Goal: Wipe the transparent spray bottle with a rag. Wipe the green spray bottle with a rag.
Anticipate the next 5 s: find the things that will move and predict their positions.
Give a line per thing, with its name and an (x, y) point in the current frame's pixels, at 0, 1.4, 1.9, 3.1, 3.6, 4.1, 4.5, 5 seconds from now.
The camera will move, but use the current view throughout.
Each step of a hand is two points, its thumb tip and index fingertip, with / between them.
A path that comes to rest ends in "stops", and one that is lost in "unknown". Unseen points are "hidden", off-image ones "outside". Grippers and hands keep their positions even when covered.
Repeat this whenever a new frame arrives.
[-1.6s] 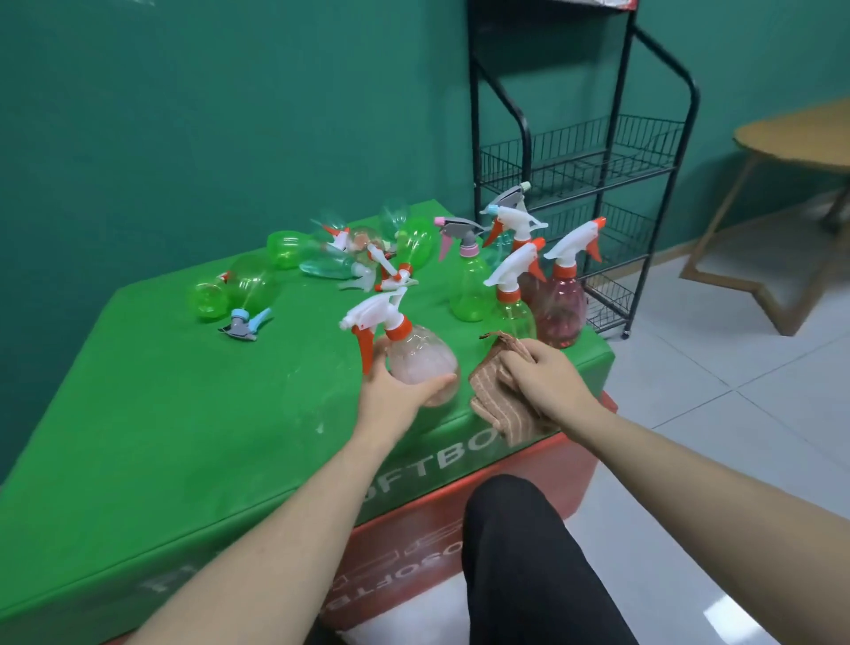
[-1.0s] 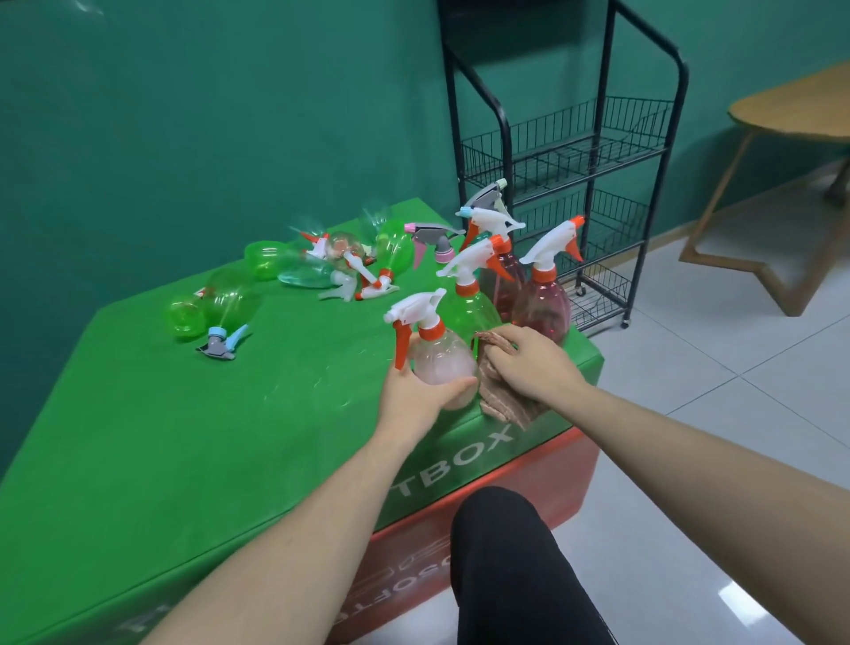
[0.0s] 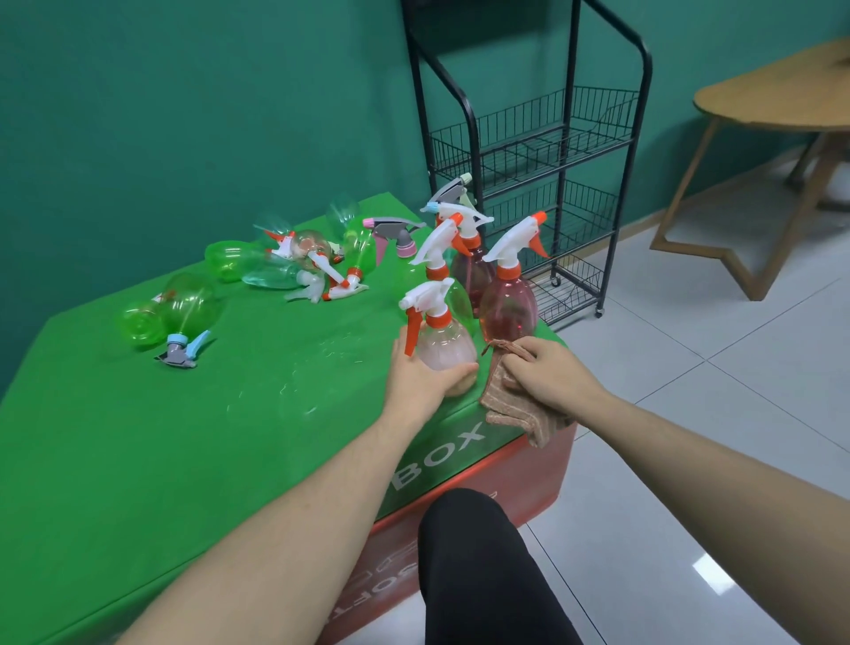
transparent spray bottle with foamy pink liquid: (444, 348) (472, 350) stops
brown striped rag: (518, 399) (391, 458) (322, 419) (262, 360) (275, 366) (277, 366) (270, 381) (239, 419)
green spray bottle with grey and blue nozzle: (190, 309) (190, 309) (190, 309) (187, 311) (166, 360) (190, 376) (172, 414) (168, 471)
left hand: (476, 365)/(427, 321) (350, 414)/(342, 395) (272, 404)/(274, 394) (207, 361)/(205, 335) (210, 369)/(218, 350) (187, 387)/(206, 346) (179, 426)/(177, 376) (178, 482)/(174, 435)
right hand: (511, 358)/(513, 371) (382, 410)/(390, 436) (314, 375)/(312, 394) (261, 329)/(259, 344) (269, 333)/(280, 342) (279, 341)/(282, 346) (277, 356)/(269, 364) (239, 389)/(215, 404)

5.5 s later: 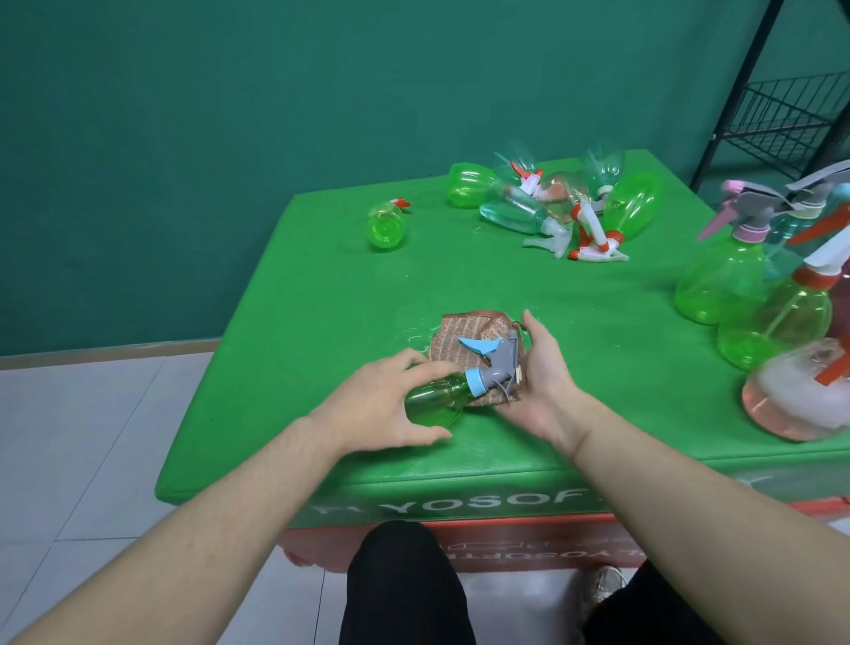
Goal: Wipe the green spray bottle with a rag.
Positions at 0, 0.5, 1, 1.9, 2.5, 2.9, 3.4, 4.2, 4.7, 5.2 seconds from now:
brown striped rag: (475, 346) (505, 352) (475, 331) (514, 337) (498, 343) (528, 334) (465, 320) (452, 339) (443, 342) (502, 324)
green spray bottle with grey and blue nozzle: (432, 399) (430, 385) (431, 379) (440, 386) (433, 380) (429, 381) (435, 386) (440, 388) (436, 385) (438, 392)
left hand: (450, 434)/(457, 365) (457, 416)/(455, 348) (459, 411)/(454, 346) (467, 410)/(450, 344) (462, 395)/(441, 334) (460, 395)/(436, 334) (462, 407)/(445, 335) (469, 406)/(455, 338) (467, 404)/(452, 339) (463, 418)/(456, 349)
right hand: (521, 311)/(467, 338) (526, 320)/(488, 323) (505, 309)/(466, 318) (512, 328)/(500, 316) (501, 343)/(483, 346) (552, 307)/(536, 317) (475, 343)/(468, 341) (462, 334)/(462, 339) (437, 319)/(432, 331) (508, 272)/(507, 324)

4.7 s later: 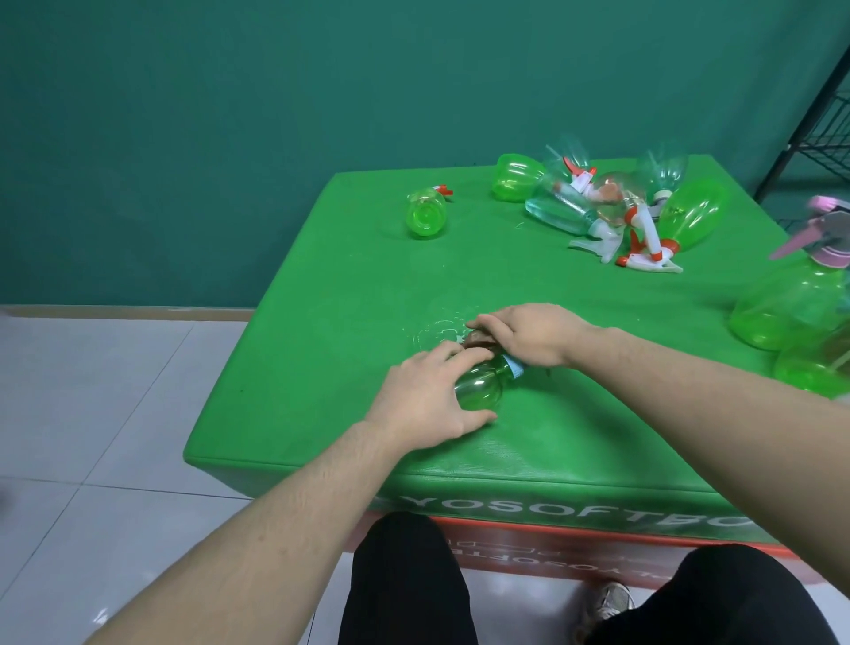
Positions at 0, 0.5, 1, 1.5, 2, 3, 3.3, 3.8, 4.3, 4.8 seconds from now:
brown striped rag: (479, 339) (544, 327) (575, 342) (557, 349) (559, 356) (562, 340) (549, 345) (562, 348) (514, 310) (481, 318)
green spray bottle with grey and blue nozzle: (477, 384) (476, 389) (467, 373) (478, 361) (486, 364) (511, 362) (511, 362) (489, 351) (484, 374) (467, 385)
left hand: (501, 406)/(491, 337) (496, 420)/(494, 348) (486, 400)/(471, 327) (520, 372)/(460, 311) (528, 381)/(466, 321) (526, 399)/(493, 321) (527, 402)/(501, 318) (526, 361)/(474, 305) (485, 351)/(493, 354) (457, 358)/(486, 362)
right hand: (477, 314)/(468, 326) (557, 274)/(549, 328) (564, 318)/(558, 336) (576, 318)/(546, 328) (579, 345)/(557, 348) (573, 322)/(548, 312) (549, 331)/(526, 319) (576, 345)/(558, 338) (507, 334)/(497, 319) (476, 344)/(455, 311)

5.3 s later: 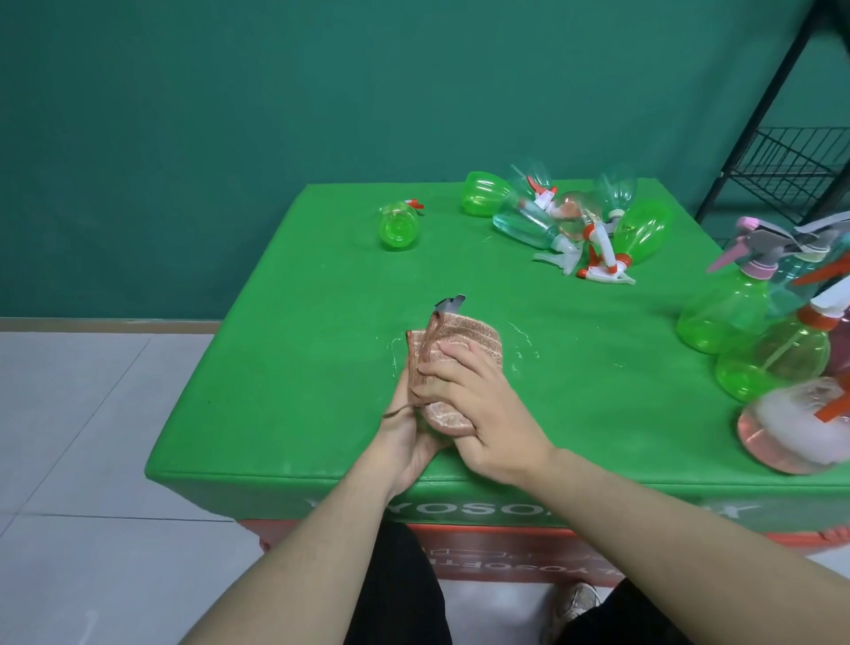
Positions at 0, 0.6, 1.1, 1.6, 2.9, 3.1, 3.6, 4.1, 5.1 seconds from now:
brown striped rag: (452, 362) (439, 349) (434, 330) (440, 396) (433, 361) (438, 397) (427, 362) (425, 328) (419, 343)
green spray bottle with grey and blue nozzle: (437, 396) (433, 389) (432, 389) (437, 375) (432, 388) (433, 375) (431, 373) (431, 391) (430, 390)
left hand: (427, 369)/(463, 368) (419, 372)/(446, 363) (413, 362)/(453, 366) (411, 366)/(454, 377) (418, 378)/(448, 367) (409, 363)/(463, 378) (423, 371)/(446, 358) (419, 364)/(454, 365) (420, 367)/(453, 355)
right hand: (457, 420)/(417, 388) (436, 408)/(400, 379) (443, 359)/(418, 330) (447, 455)/(405, 411) (448, 410)/(416, 357) (449, 454)/(411, 398) (433, 414)/(400, 362) (439, 354)/(418, 320) (430, 379)/(405, 333)

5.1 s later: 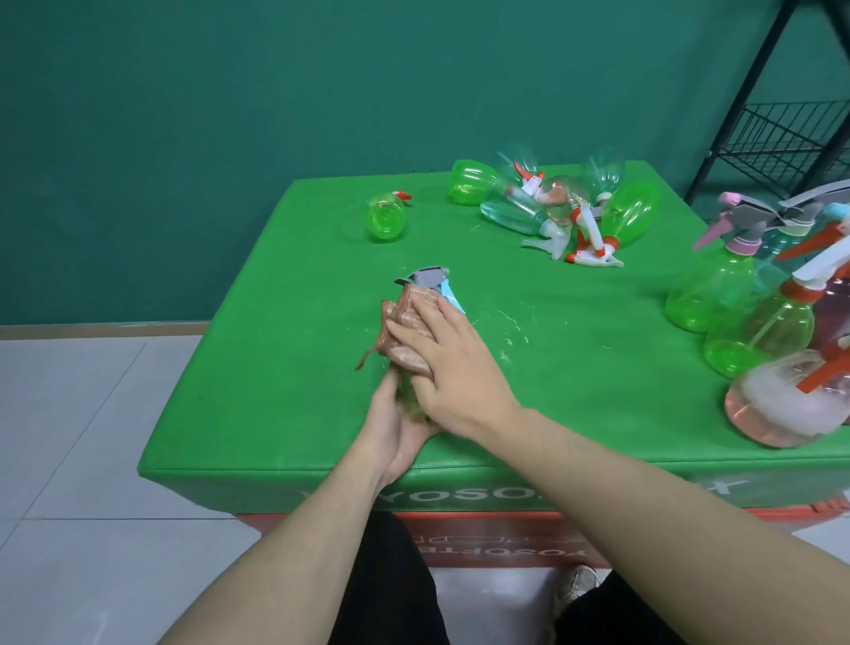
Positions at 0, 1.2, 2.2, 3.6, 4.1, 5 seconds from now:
brown striped rag: (404, 331) (423, 377) (414, 350) (406, 341) (417, 393) (408, 340)
green spray bottle with grey and blue nozzle: (417, 378) (425, 364) (417, 378) (409, 381) (417, 360) (411, 384)
left hand: (407, 355)/(439, 342) (414, 374)/(441, 367) (407, 368)/(435, 354) (399, 363)/(429, 349) (403, 375)/(438, 375) (403, 365)/(432, 355)
right hand: (415, 366)/(390, 322) (438, 435)/(399, 378) (430, 394)/(404, 342) (419, 379)/(399, 335) (436, 451)/(399, 390) (426, 370)/(405, 327)

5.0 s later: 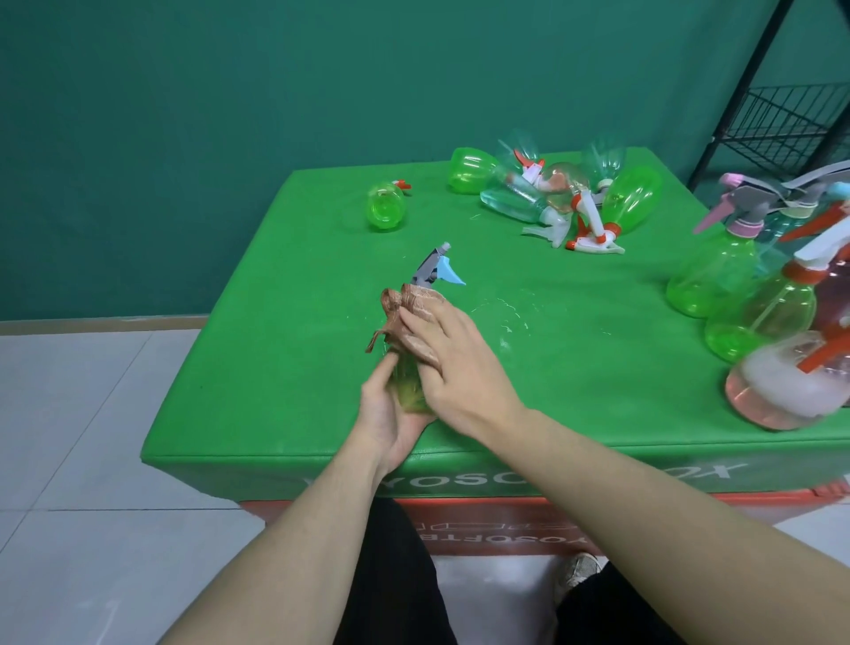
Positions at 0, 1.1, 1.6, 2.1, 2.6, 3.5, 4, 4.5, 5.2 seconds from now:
brown striped rag: (406, 324) (407, 298) (416, 358) (410, 354) (400, 302) (413, 360) (407, 302) (407, 362) (473, 309)
green spray bottle with grey and blue nozzle: (410, 370) (419, 365) (416, 358) (422, 348) (428, 367) (425, 353) (423, 369) (415, 345) (481, 350)
left hand: (402, 351)/(432, 341) (401, 343)/(432, 336) (393, 338)/(436, 343) (408, 350)/(436, 344) (411, 347)/(441, 347) (411, 355)/(443, 347) (396, 344)/(437, 347) (384, 334)/(439, 342) (474, 336)/(506, 331)
right hand: (424, 354)/(404, 313) (399, 301)/(393, 279) (431, 402)/(403, 350) (422, 397)/(391, 345) (413, 306)/(402, 283) (429, 397)/(409, 357) (420, 300)/(408, 288) (424, 393)/(408, 349) (494, 329)/(474, 293)

